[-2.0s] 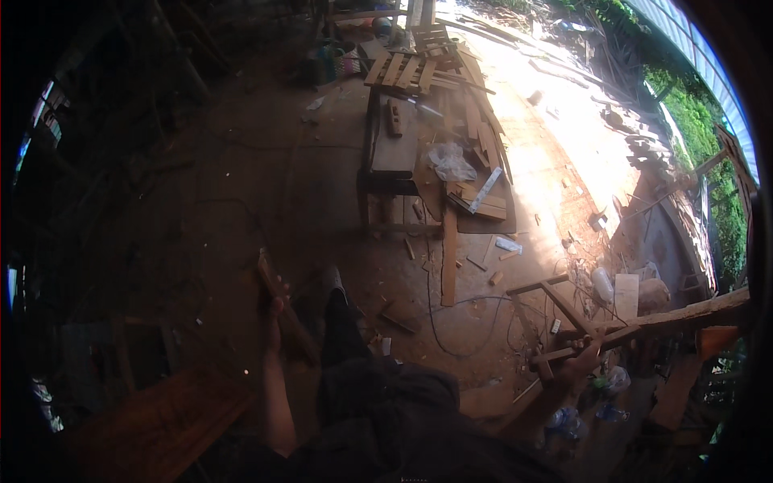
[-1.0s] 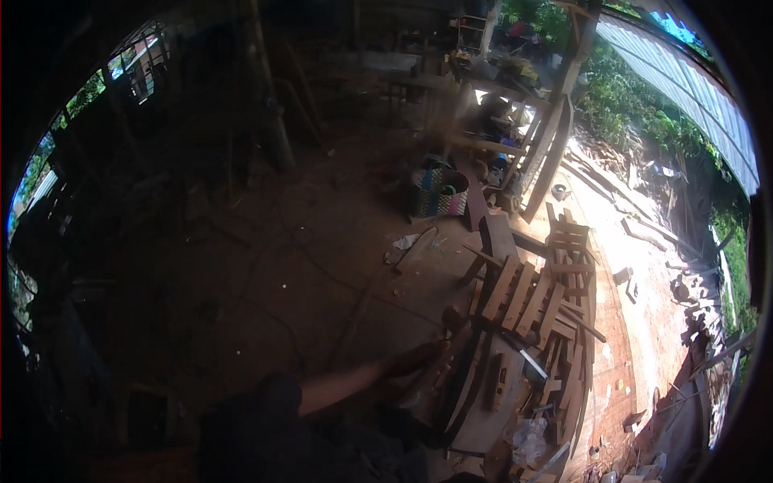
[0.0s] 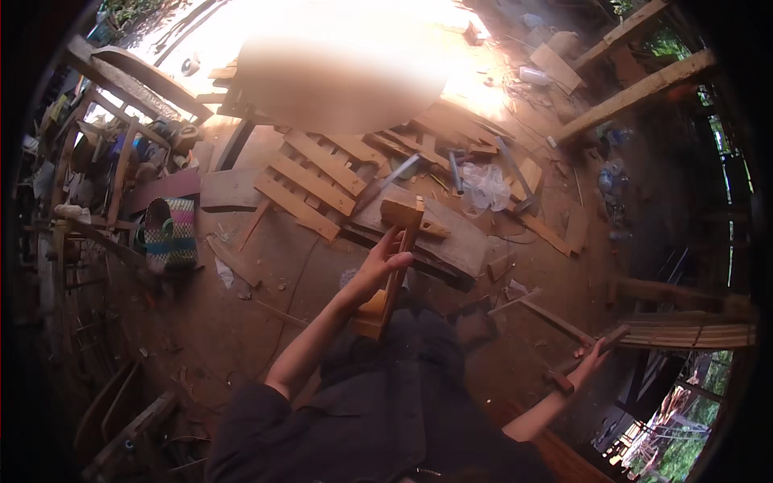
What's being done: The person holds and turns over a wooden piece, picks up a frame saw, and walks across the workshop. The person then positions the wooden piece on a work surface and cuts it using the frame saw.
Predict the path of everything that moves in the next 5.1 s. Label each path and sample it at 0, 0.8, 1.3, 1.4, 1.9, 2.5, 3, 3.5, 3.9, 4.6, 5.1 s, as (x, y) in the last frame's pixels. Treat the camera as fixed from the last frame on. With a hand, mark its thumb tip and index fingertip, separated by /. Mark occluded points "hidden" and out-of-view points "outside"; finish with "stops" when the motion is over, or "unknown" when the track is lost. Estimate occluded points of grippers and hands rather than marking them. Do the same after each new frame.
small slatted wooden stool: (389, 268) (527, 354) (536, 358) (537, 355) (544, 353) (531, 345) (467, 268) (457, 244) (454, 240) (451, 237) (461, 248)
wooden frame saw: (553, 320) (557, 372) (530, 343) (529, 333) (521, 324) (532, 314) (514, 368) (445, 397) (471, 379) (492, 277) (505, 282)
wooden hand plane: (429, 227) (429, 227) (425, 225) (419, 226) (322, 159) (329, 161) stops
left hand: (405, 254)/(405, 223) (546, 356)/(537, 317) (410, 241)/(426, 221) (402, 236)/(419, 219) (328, 176)/(321, 156) (518, 310)/(506, 324) (451, 247)/(459, 242) (457, 231)/(465, 220) (472, 255)/(477, 231) (467, 249)/(477, 228) (478, 266)/(486, 240)
right hand: (605, 334)/(603, 333) (542, 369)/(560, 365) (553, 377)/(565, 381) (555, 373)/(566, 378) (565, 374)/(577, 376) (555, 367)/(574, 370) (529, 417)/(535, 418) (456, 428)/(452, 432) (449, 430)/(453, 437) (478, 340)/(471, 333) (450, 353)/(471, 341)

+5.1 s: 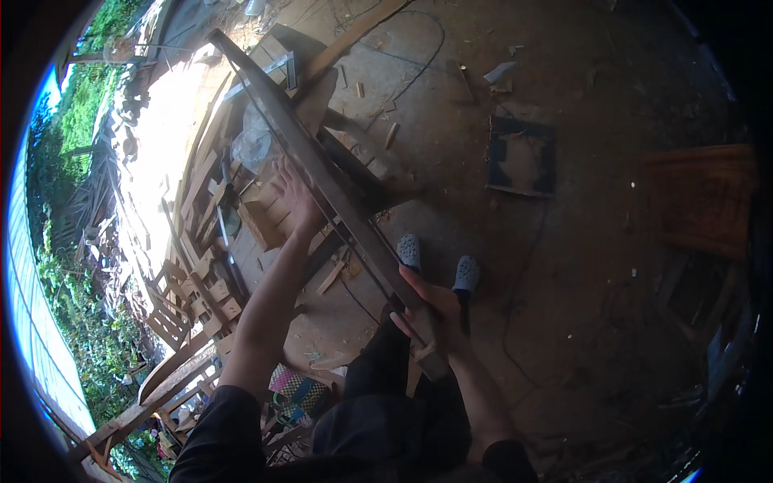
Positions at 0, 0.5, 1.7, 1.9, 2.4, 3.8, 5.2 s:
small slatted wooden stool: (287, 203) (287, 203) (288, 191) (292, 185) stops
wooden frame saw: (314, 169) (322, 190) (312, 168) (344, 163) (335, 175) (321, 173) (326, 180)
left hand: (334, 174)/(298, 153) (334, 180)/(301, 160) (316, 161)/(299, 147) (310, 156)/(293, 145) (312, 155)/(294, 143) stops
right hand: (396, 317)/(404, 267) (401, 331)/(408, 281) (394, 297)/(402, 243) (402, 290)/(413, 233) (395, 302)/(409, 246) (376, 293)/(390, 236) (369, 277)/(381, 222)

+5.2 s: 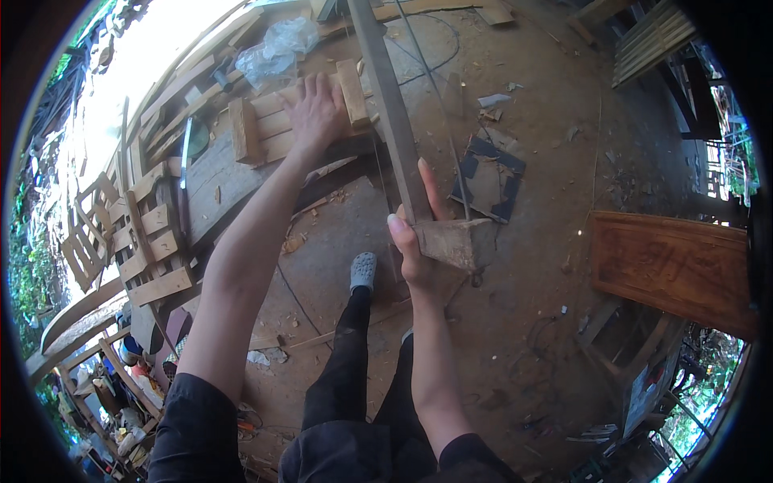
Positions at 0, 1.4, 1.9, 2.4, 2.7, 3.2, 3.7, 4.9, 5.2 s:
wooden frame saw: (389, 103) (403, 127) (414, 153) (428, 171) (408, 145) (425, 168) (412, 143) (420, 131) (421, 143)
right hand: (397, 223)/(423, 169) (415, 259)/(438, 204) (429, 303)/(455, 250) (433, 338)/(466, 285) (412, 274)/(437, 221) (428, 347)/(465, 293) (415, 287)/(441, 237) (425, 275)/(453, 218) (425, 302)/(458, 247)

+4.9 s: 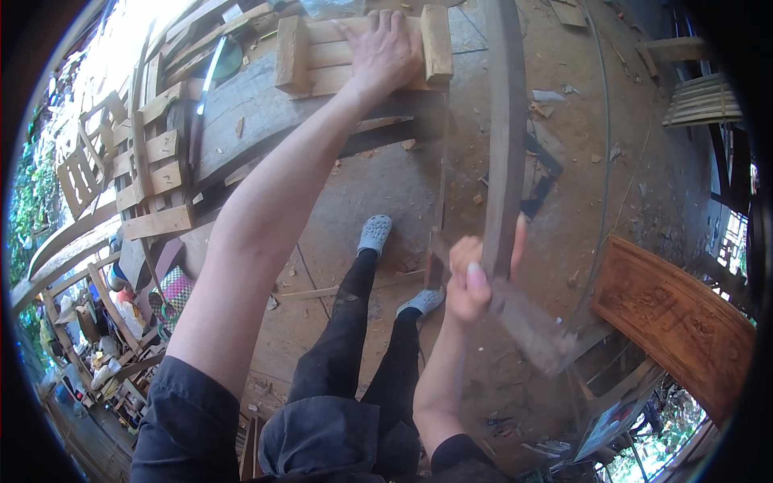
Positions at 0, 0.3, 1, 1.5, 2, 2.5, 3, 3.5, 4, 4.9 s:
small slatted wooden stool: (362, 54) (358, 49) (358, 53) (349, 51) (337, 55) (342, 55) (341, 50) (344, 52) (368, 56) (387, 52)
wooden frame saw: (508, 115) (502, 127) (491, 112) (494, 105) (489, 125) (504, 38) (509, 96) (513, 60) (481, 92) (442, 174)
left hand: (413, 31)/(395, 17) (408, 23)/(390, 10) (410, 27)/(391, 15) (404, 28)/(387, 14) (397, 30)/(384, 17) (407, 32)/(393, 15) (416, 43)/(404, 23) (411, 50)/(401, 28) (421, 60)/(419, 32) (445, 57)/(440, 35)
right hand: (474, 279)/(515, 221) (462, 305)/(511, 254) (460, 277)/(502, 227) (483, 307)/(520, 251) (458, 321)/(502, 282) (450, 240)/(515, 175) (446, 302)/(511, 247) (430, 252)/(505, 201) (350, 281)/(421, 239) (323, 316)/(390, 295)

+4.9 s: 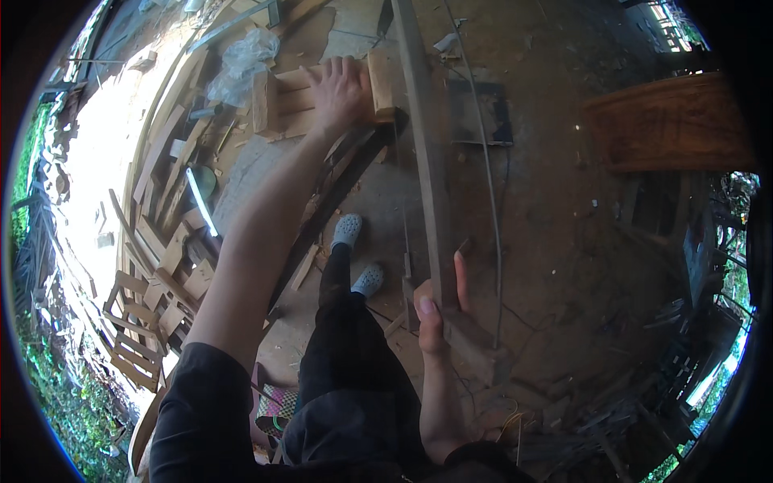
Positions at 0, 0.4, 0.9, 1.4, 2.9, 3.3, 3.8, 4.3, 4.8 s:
small slatted wooden stool: (322, 98) (324, 101) (327, 99) (324, 101) (332, 95) (331, 95) (329, 93) (339, 91) (329, 93)
wooden frame saw: (428, 145) (433, 152) (442, 166) (433, 146) (447, 175) (431, 123) (437, 145) (457, 183) (424, 81)
right hand: (422, 297)/(456, 250) (429, 285)/(466, 231) (437, 327)/(464, 283) (426, 280)/(449, 236) (420, 342)/(462, 303) (418, 236)/(450, 192) (419, 282)/(450, 239) (416, 360)/(462, 348) (415, 171)/(444, 133)

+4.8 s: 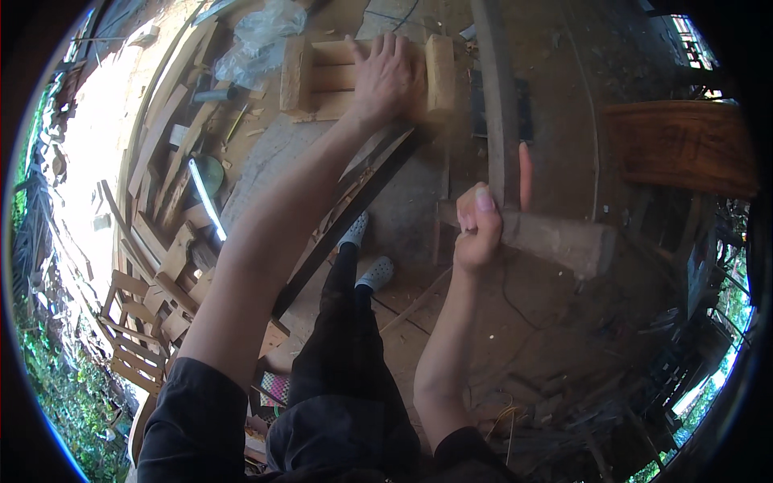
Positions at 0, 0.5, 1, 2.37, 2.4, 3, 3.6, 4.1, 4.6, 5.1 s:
small slatted wooden stool: (366, 80) (365, 74) (368, 74) (372, 74) (372, 75) (377, 69) (375, 65) (383, 127) (321, 200) (336, 195)
wooden frame saw: (500, 91) (493, 183) (512, 176) (530, 173) (528, 174) (549, 175) (610, 213) (623, 276) (493, 310) (473, 310)
left hand: (423, 58)/(405, 40) (420, 53)/(400, 35) (422, 50)/(403, 35) (417, 117)/(419, 59) (416, 118)/(421, 61) (427, 108)/(436, 73) (412, 108)/(429, 79) (399, 122)/(386, 104) (364, 138)/(332, 136) (366, 107)/(347, 124)
right hand: (484, 199)/(510, 152) (450, 358)/(487, 324) (472, 353)/(519, 313) (507, 355)/(538, 307) (504, 357)/(535, 310) (511, 367)/(546, 318) (573, 397)/(600, 335) (588, 392)/(609, 365) (509, 355)/(514, 346) (491, 352)/(496, 343)

